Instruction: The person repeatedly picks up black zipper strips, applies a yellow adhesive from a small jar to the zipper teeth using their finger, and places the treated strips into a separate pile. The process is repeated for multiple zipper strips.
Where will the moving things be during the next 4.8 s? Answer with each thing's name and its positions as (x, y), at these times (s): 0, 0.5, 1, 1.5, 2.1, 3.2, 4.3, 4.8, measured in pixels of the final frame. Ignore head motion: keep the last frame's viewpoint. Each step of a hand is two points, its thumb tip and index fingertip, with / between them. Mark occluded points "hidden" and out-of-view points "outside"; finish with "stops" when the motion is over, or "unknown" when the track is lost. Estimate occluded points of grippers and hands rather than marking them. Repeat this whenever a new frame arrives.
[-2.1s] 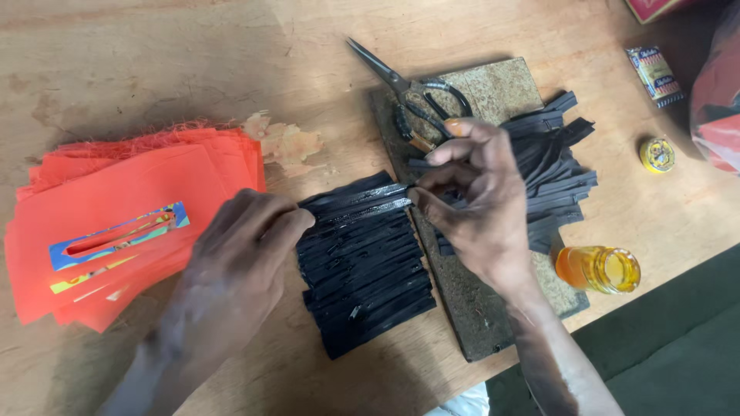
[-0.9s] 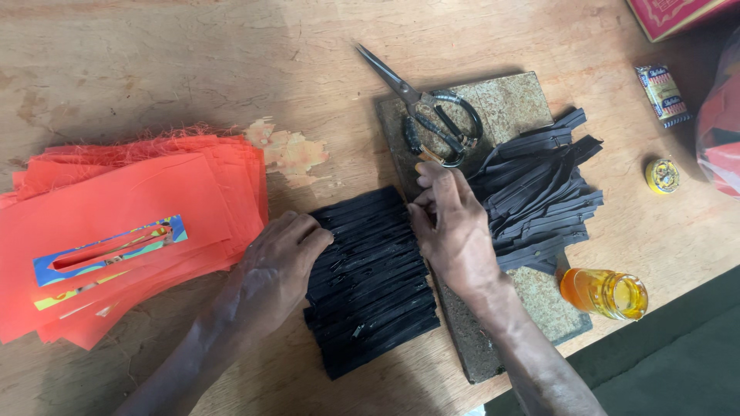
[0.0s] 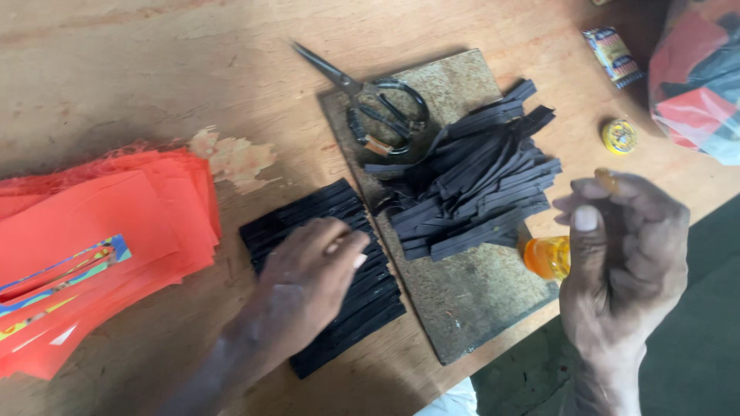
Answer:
black zipper strip: hidden hidden hidden (525, 296) (496, 268) (514, 252) (556, 310) (560, 318)
left hand: (356, 263)/(363, 240) (475, 261)/(499, 235) (515, 229)/(526, 215) (521, 284)/(532, 269) (506, 272)/(512, 255) (521, 250)/(524, 243) (569, 312)/(579, 307) (556, 326)/(559, 295)
right hand: (584, 209)/(610, 185) (612, 326)/(644, 302) (689, 328)/(729, 308) (701, 337)/outside (647, 347)/(678, 324) (647, 337)/(680, 314) (609, 327)/(652, 296) (603, 314)/(649, 281)

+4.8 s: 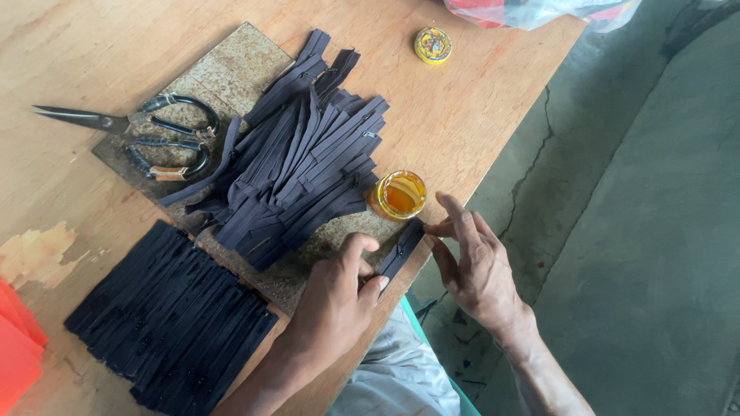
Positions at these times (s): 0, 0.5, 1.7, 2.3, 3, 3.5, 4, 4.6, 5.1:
left hand: (384, 279)/(375, 247) (369, 290)/(346, 275) (360, 313)/(349, 275) (394, 265)/(397, 234) (385, 255)/(386, 242) (381, 257)/(382, 252) (385, 249)/(386, 246) (382, 248)/(383, 245) (379, 250)/(377, 250)
right hand: (431, 245)/(444, 194) (415, 248)/(448, 192) (444, 216)/(462, 171) (406, 237)/(369, 189) (448, 246)/(446, 192) (411, 316)/(425, 228) (415, 311)/(427, 226) (393, 344)/(393, 269) (390, 347)/(368, 312)

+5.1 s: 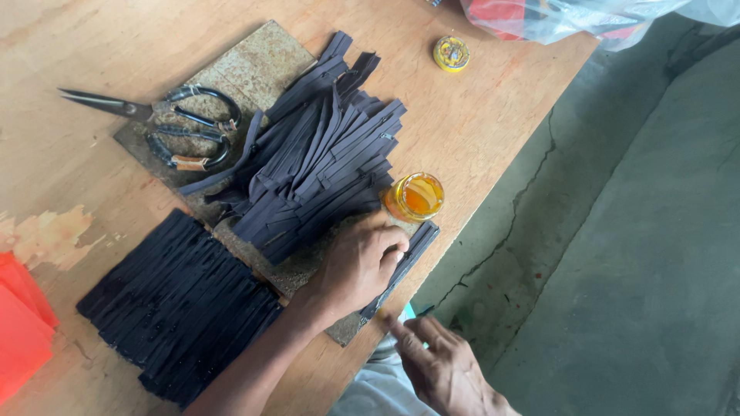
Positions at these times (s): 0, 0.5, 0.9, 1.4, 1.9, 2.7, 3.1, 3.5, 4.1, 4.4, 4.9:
right hand: (404, 346)/(386, 310) (454, 278)/(451, 224) (423, 229)/(389, 190) (468, 253)/(474, 210) (437, 306)/(449, 226) (435, 311)/(436, 250) (431, 318)/(415, 273) (424, 331)/(391, 297) (416, 345)/(382, 310) (413, 346)/(372, 318) (459, 300)/(431, 256)

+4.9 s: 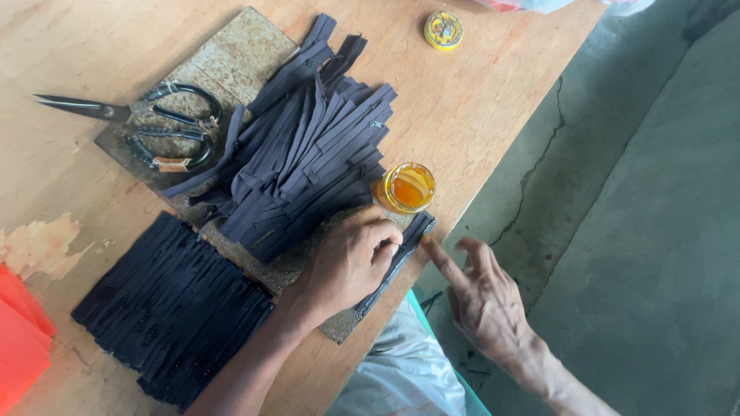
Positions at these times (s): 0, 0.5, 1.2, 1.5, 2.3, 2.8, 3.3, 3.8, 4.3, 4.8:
black zipper strip: (395, 263) (396, 262) (393, 269) (396, 281) (380, 271) (384, 264) stops
left hand: (393, 247)/(393, 244) (393, 247)/(393, 244) (394, 254)/(398, 250) (385, 295)/(394, 278) (364, 295)/(366, 285) (368, 298)/(370, 276) (368, 299)/(368, 279) (369, 297)/(370, 277) (369, 295)/(370, 276) (365, 289)/(371, 275)
right hand: (457, 294)/(424, 251) (459, 277)/(424, 239) (395, 352)/(402, 304) (380, 323)/(416, 235) (425, 228)/(452, 187) (430, 224)/(459, 185) (428, 225)/(463, 187) (434, 216)/(474, 165) (433, 242)/(408, 187) (430, 228)/(402, 187)

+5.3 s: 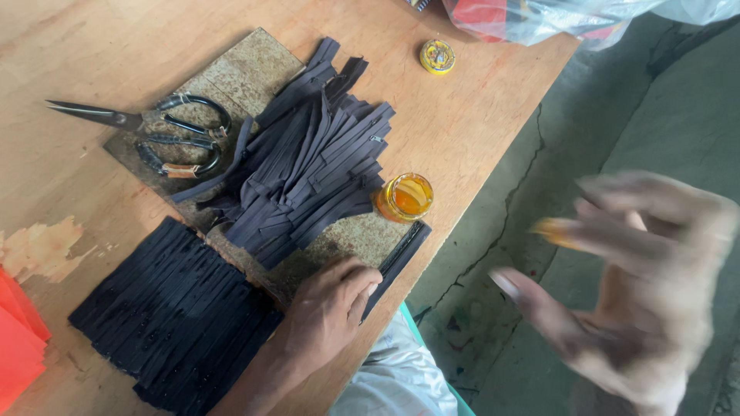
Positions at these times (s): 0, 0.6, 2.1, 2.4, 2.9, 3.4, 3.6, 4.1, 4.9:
right hand: (497, 280)/(546, 225) (424, 310)/(438, 229) (405, 346)/(379, 306) (415, 347)/(374, 312) (388, 363)/(368, 320) (440, 281)/(437, 230) (450, 287)/(424, 246) (465, 229)/(425, 201) (428, 319)/(442, 229)

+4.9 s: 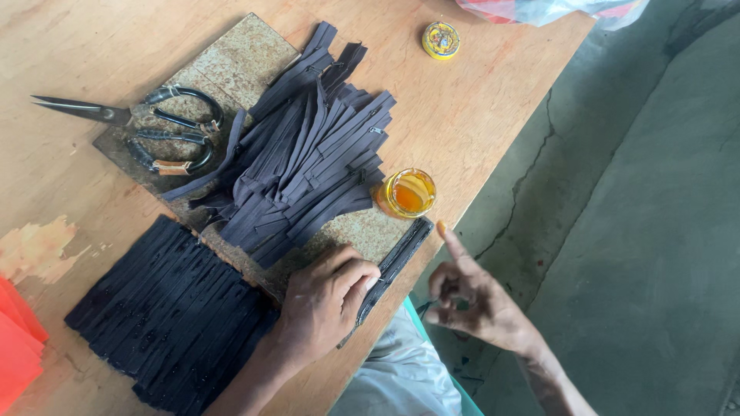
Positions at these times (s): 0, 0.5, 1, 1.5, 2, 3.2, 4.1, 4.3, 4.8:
black zipper strip: (391, 268) (391, 269) (393, 269) (392, 270) (390, 268) (385, 273) (233, 289) (33, 258) (90, 275)
left hand: (371, 277)/(370, 273) (372, 277)/(371, 274) (374, 276)/(371, 273) (371, 279)/(370, 276) (370, 277)/(370, 274) (367, 290)/(368, 283) (169, 349)/(181, 338) outside (43, 348)/(52, 309)
right hand: (430, 318)/(444, 225) (414, 326)/(432, 232) (410, 325)/(416, 253) (429, 340)/(385, 296) (416, 341)/(376, 304) (436, 246)/(460, 192) (289, 259)/(290, 183) (122, 210)/(103, 129) (141, 238)/(113, 179)

